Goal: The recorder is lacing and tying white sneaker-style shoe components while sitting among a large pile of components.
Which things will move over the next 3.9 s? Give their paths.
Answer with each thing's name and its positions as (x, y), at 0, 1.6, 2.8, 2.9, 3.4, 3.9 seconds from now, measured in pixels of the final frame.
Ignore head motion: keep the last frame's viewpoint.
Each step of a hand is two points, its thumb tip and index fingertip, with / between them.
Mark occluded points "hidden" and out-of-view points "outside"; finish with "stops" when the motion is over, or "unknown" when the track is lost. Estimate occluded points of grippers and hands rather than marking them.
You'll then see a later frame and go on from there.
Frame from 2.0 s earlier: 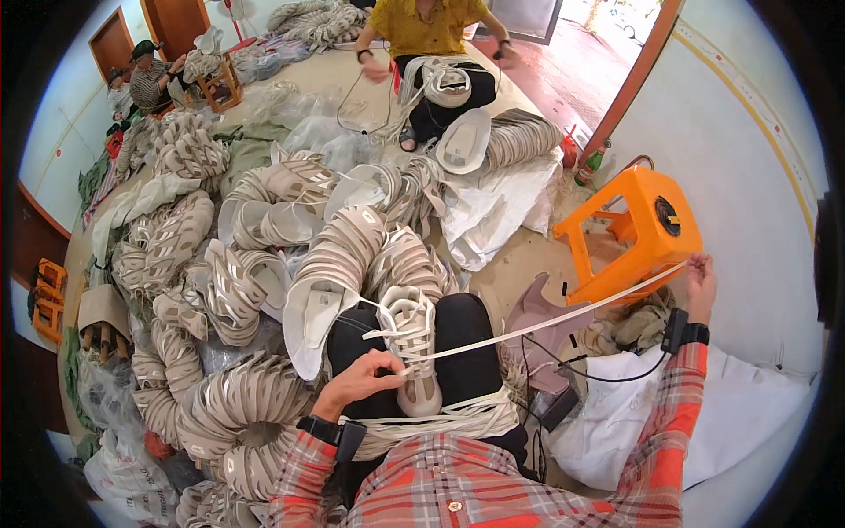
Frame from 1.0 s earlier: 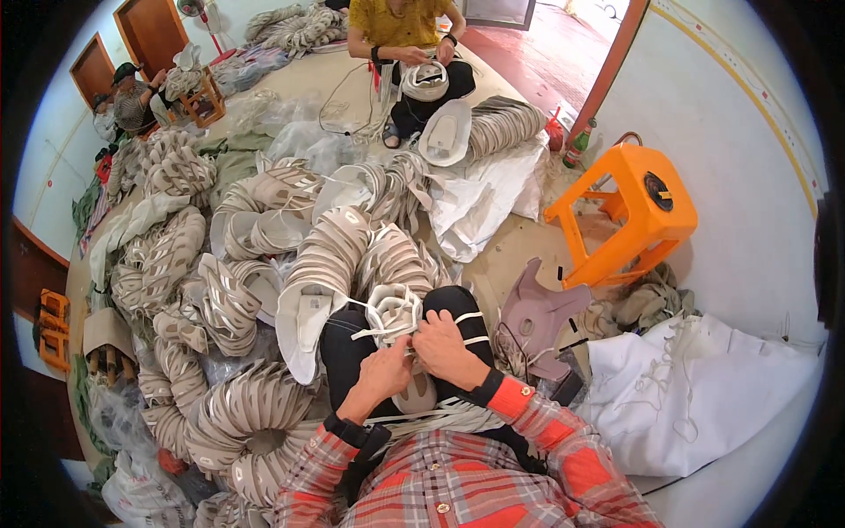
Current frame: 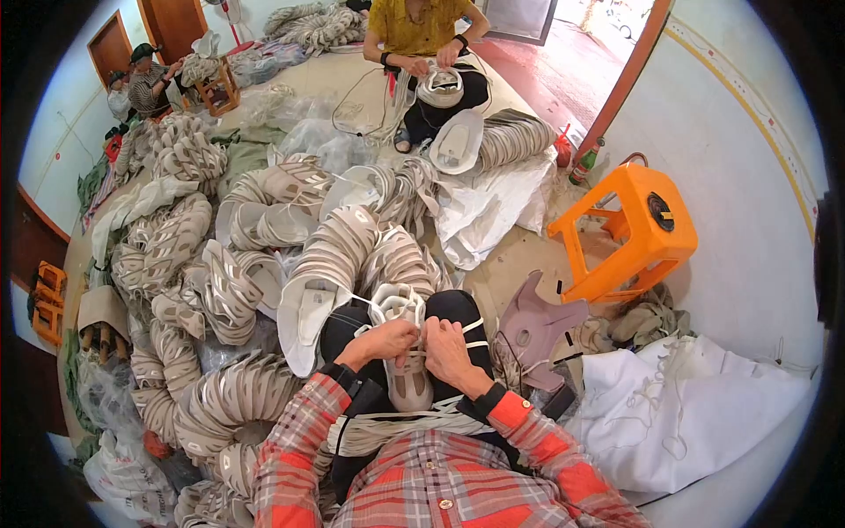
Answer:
white flat shoelace: (433, 338) (423, 350) (259, 349) (264, 340) (376, 349) (382, 344)
left hand: (414, 342)/(411, 346) (409, 339)/(410, 344) (76, 297)/(79, 292) (102, 290)/(107, 282) (377, 356)/(379, 358) (384, 346)/(380, 349)
right hand: (433, 347)/(427, 335) (420, 363)/(429, 359) (414, 336)/(415, 330) (397, 344)/(396, 340) (401, 353)/(404, 354) (397, 358)/(389, 345)

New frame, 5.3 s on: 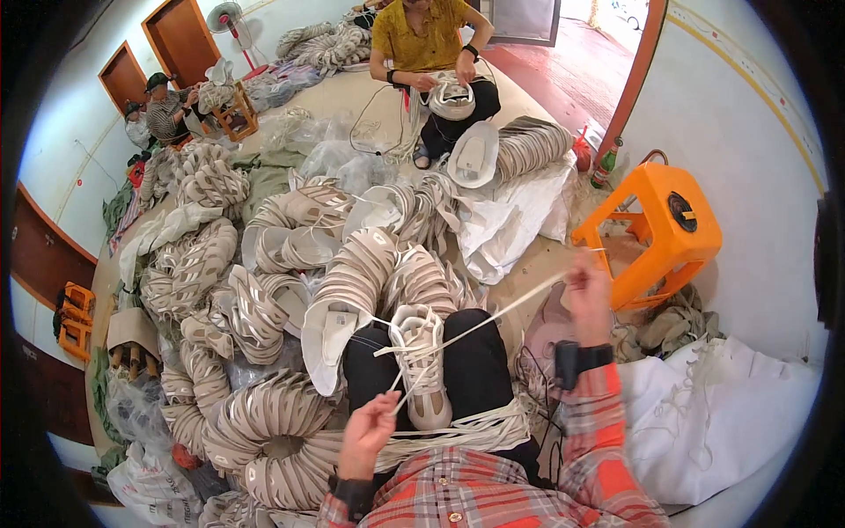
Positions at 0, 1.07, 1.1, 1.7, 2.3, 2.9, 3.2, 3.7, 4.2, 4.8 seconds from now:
white flat shoelace: (462, 335) (275, 377) (260, 382) (395, 356) (403, 356) (373, 365) (370, 366) (449, 354) (476, 345) (516, 390)
left hand: (371, 397)/(380, 387) (95, 362)/(103, 350) (81, 369)/(87, 359) (404, 364)/(402, 365) (409, 363)/(407, 362) (411, 351)/(405, 339) (410, 353)/(404, 340) (394, 404)/(401, 405) (365, 372)/(368, 359) (478, 399)/(482, 391)
right hand: (569, 268)/(569, 262) (538, 266)/(525, 254) (524, 274)/(513, 265) (455, 355)/(450, 355) (453, 355)/(449, 356) (426, 354)/(430, 338) (426, 355)/(428, 337) (509, 347)/(511, 340) (553, 326)/(555, 326) (629, 309)/(633, 302)

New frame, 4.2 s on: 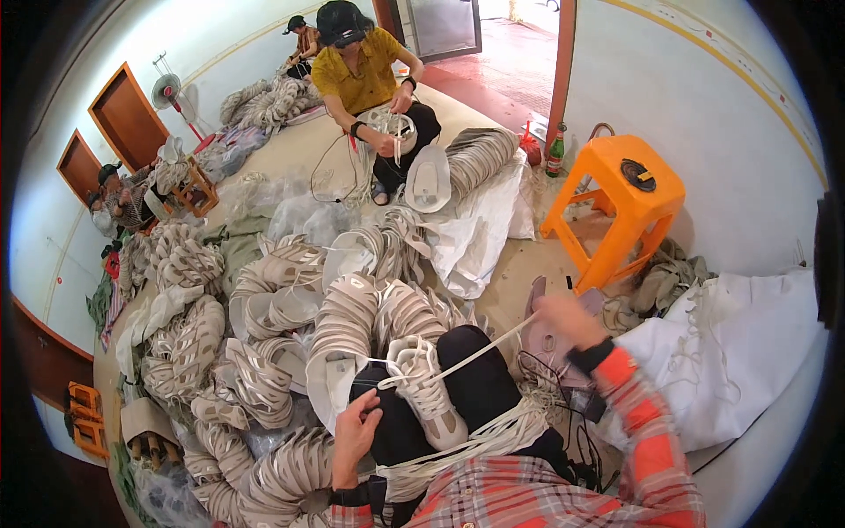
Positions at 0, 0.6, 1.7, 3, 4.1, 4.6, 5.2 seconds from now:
white flat shoelace: (469, 359) (517, 388) (440, 390) (434, 383) (387, 406) (408, 378) hidden
left hand: (372, 411)/(371, 398) (484, 407)/(485, 399) (425, 380)/(432, 375) (329, 379)/(327, 377) (387, 397)/(385, 393) (395, 372)/(392, 374) (288, 459)/(288, 459)
right hand: (535, 320)/(537, 319) (603, 281)/(605, 273) (440, 377)/(444, 374) (455, 379)/(461, 373) (403, 465)/(389, 455) (439, 384)/(440, 384) (409, 392)/(416, 389)

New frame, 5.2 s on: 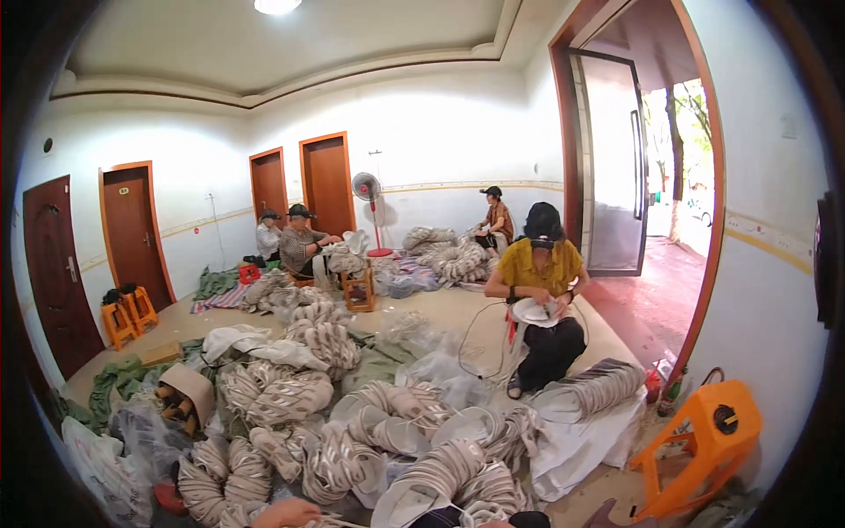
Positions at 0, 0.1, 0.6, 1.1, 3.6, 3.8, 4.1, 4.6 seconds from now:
white flat shoelace: hidden hidden hidden hidden (530, 512) (544, 509) (562, 504) (580, 522)
left hand: (331, 518)/(328, 517) (325, 519)/(325, 519) (376, 498)/(381, 494) outside outside/(470, 521) outside/(480, 524) outside/(487, 522) outside
right hand: outside outside (450, 515)/(452, 512) (469, 527)/(468, 527) (627, 467)/(627, 466) (651, 461)/(651, 465) (663, 449)/(659, 455) (669, 477)/(664, 480)

